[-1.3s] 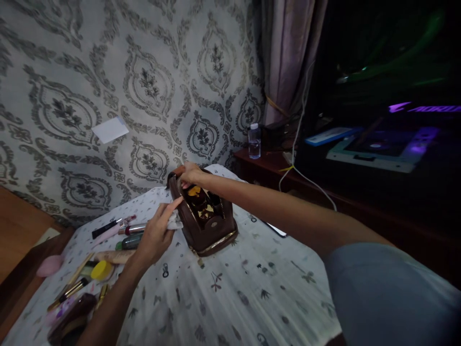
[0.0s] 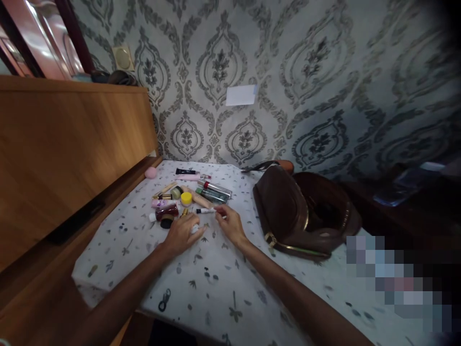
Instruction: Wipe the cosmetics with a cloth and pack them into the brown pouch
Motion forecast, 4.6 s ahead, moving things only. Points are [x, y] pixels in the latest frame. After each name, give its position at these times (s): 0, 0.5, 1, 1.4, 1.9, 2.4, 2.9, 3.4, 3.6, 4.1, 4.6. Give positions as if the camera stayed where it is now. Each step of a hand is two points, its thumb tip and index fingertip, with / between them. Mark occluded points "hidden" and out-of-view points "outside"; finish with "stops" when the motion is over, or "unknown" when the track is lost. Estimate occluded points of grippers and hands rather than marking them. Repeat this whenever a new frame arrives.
pink cosmetic tube with silver cap: [187, 177] [187, 177] [187, 177] [187, 177] [187, 177] [187, 177] [185, 182] [186, 168] [196, 187] [205, 226] [200, 221]
small white wiping cloth: [195, 229] [205, 237] [208, 238] [208, 238] [209, 239] [208, 238] [207, 238] [206, 234] [197, 225] [182, 210] hidden
left hand: [204, 227]/[198, 230] [209, 234]/[204, 241] [210, 237]/[206, 238] [209, 237]/[206, 236] [209, 238]/[207, 236] [210, 239]/[207, 237] [209, 239]/[207, 235] [210, 234]/[206, 231] [204, 223]/[199, 224] [184, 210]/[185, 206] [224, 237]/[226, 234]
right hand: [218, 213]/[213, 210] [211, 186]/[213, 184] [208, 178]/[207, 178] [200, 182]/[198, 177] [199, 183]/[197, 178] [194, 180]/[194, 178] [189, 184]/[188, 181] [189, 174]/[190, 170] [191, 184]/[192, 185] [211, 239]/[210, 216] [223, 241]/[224, 237]

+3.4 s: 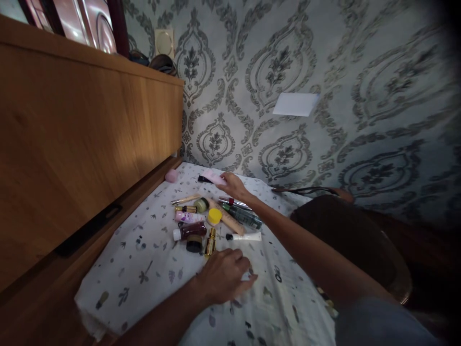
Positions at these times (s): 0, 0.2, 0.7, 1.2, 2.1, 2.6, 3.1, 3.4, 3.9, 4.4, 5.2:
pink cosmetic tube with silver cap: [214, 178] [229, 205] [243, 262] [238, 255] [242, 263] [255, 267] [263, 269] [261, 270] [258, 277] [266, 281] [252, 272]
small white wiping cloth: [246, 276] [239, 264] [223, 241] hidden hidden hidden hidden hidden hidden hidden hidden
left hand: [255, 278]/[245, 271] [250, 264]/[240, 261] [225, 242]/[226, 235] [274, 287]/[273, 280] [268, 291]/[273, 276] [232, 244]/[232, 239] [261, 271]/[264, 260] [243, 247]/[243, 241] [233, 238]/[232, 233] [267, 279]/[268, 275] [226, 265]/[236, 250]
right hand: [218, 186]/[219, 181] [226, 202]/[224, 201] [250, 282]/[249, 248] [267, 287]/[268, 282] [270, 290]/[265, 283] [273, 284]/[266, 279] [275, 279]/[266, 278] [277, 280]/[270, 283] [276, 292]/[269, 276] [271, 292]/[269, 284] [271, 295]/[268, 281]

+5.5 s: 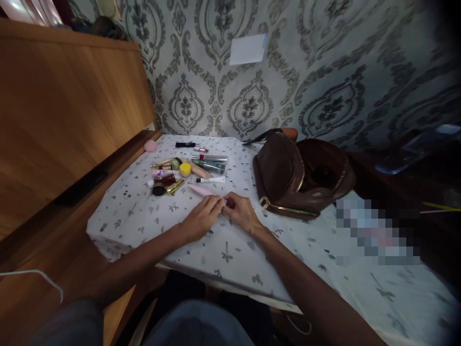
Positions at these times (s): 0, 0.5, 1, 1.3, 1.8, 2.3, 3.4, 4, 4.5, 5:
pink cosmetic tube with silver cap: [205, 192] [209, 193] [211, 189] [210, 176] [211, 190] [203, 189] [214, 194] [217, 199] [209, 198] [219, 202]
small white wiping cloth: hidden [193, 188] [199, 173] [202, 178] [200, 177] [193, 180] [202, 196] [196, 197] [192, 197] [192, 197]
left hand: [212, 210]/[225, 200] [191, 176]/[196, 169] [196, 167]/[193, 164] [203, 166]/[212, 173] [202, 166]/[202, 172] [191, 161]/[194, 171] [208, 206]/[206, 199] [220, 206]/[216, 192] [200, 205]/[195, 196] [222, 209]/[218, 196]
right hand: [220, 204]/[222, 204] [219, 196]/[223, 204] [217, 197]/[219, 203] [219, 195]/[216, 201] [215, 204]/[222, 204] [211, 205]/[212, 197] [226, 191]/[226, 194] [223, 196]/[228, 205] [220, 203]/[221, 190] [221, 208]/[218, 200]

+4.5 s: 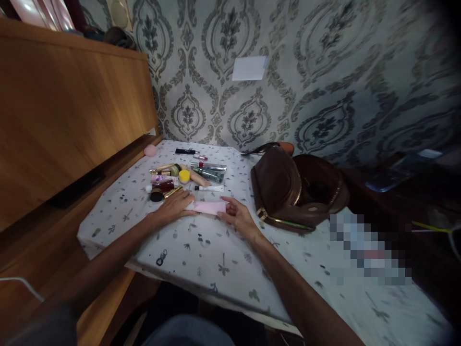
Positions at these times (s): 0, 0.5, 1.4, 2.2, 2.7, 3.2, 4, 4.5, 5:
pink cosmetic tube with silver cap: [207, 207] [217, 211] [208, 211] [211, 209] [211, 200] [221, 178] [229, 180] [233, 189] [229, 206]
small white wiping cloth: [190, 205] [190, 204] [190, 204] [193, 201] [193, 177] [222, 198] [225, 199] [218, 203] [217, 189]
left hand: [198, 213]/[193, 203] [220, 218]/[217, 204] [199, 198]/[194, 198] [200, 210]/[198, 198] [199, 163]/[196, 170] [235, 193]/[226, 193] [240, 195]/[227, 189] [231, 203]/[225, 196] [223, 180]/[222, 184]
right hand: [218, 213]/[219, 199] [219, 217]/[216, 209] [219, 207]/[230, 221] [223, 204]/[228, 220] [223, 207]/[222, 218] [226, 206]/[229, 217] [218, 212]/[220, 220] [235, 199]/[225, 194] [235, 199]/[226, 195]

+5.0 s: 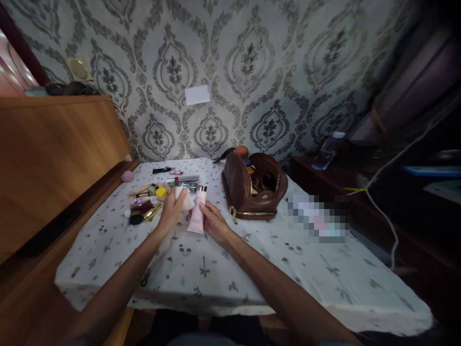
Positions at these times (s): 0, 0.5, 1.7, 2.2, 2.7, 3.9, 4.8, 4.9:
pink cosmetic tube with silver cap: [197, 211] [207, 197] [268, 156] [253, 157] [241, 157] stops
small white wiping cloth: [185, 200] [203, 220] [238, 178] stops
left hand: [187, 190]/[189, 194] [209, 212]/[206, 205] [235, 181]/[250, 170] stops
right hand: [199, 204]/[196, 203] [211, 193]/[205, 195] [285, 149]/[287, 153] unknown

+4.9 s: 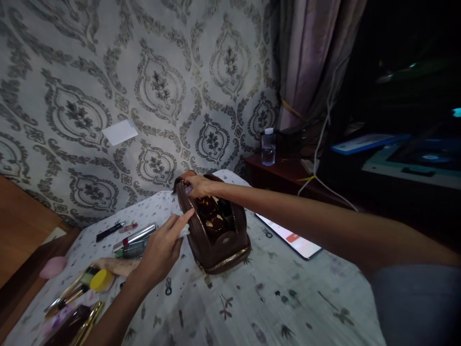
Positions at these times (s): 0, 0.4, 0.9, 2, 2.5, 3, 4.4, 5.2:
pink cosmetic tube with silver cap: [189, 188] [189, 188] [189, 190] [177, 198] hidden hidden hidden hidden
left hand: [175, 236]/[194, 209] [175, 237]/[194, 209] [174, 237]/[193, 210] [163, 295]/[168, 284] [117, 284]/[124, 277] [97, 286]/[102, 275] [34, 275]/[37, 272] [62, 267]/[55, 258]
right hand: [191, 199]/[185, 188] [189, 196]/[183, 185] [193, 199]/[184, 186] [158, 309]/[156, 312] [133, 277]/[132, 272] [125, 275]/[128, 267] [132, 268]/[128, 267] [132, 267]/[126, 267]

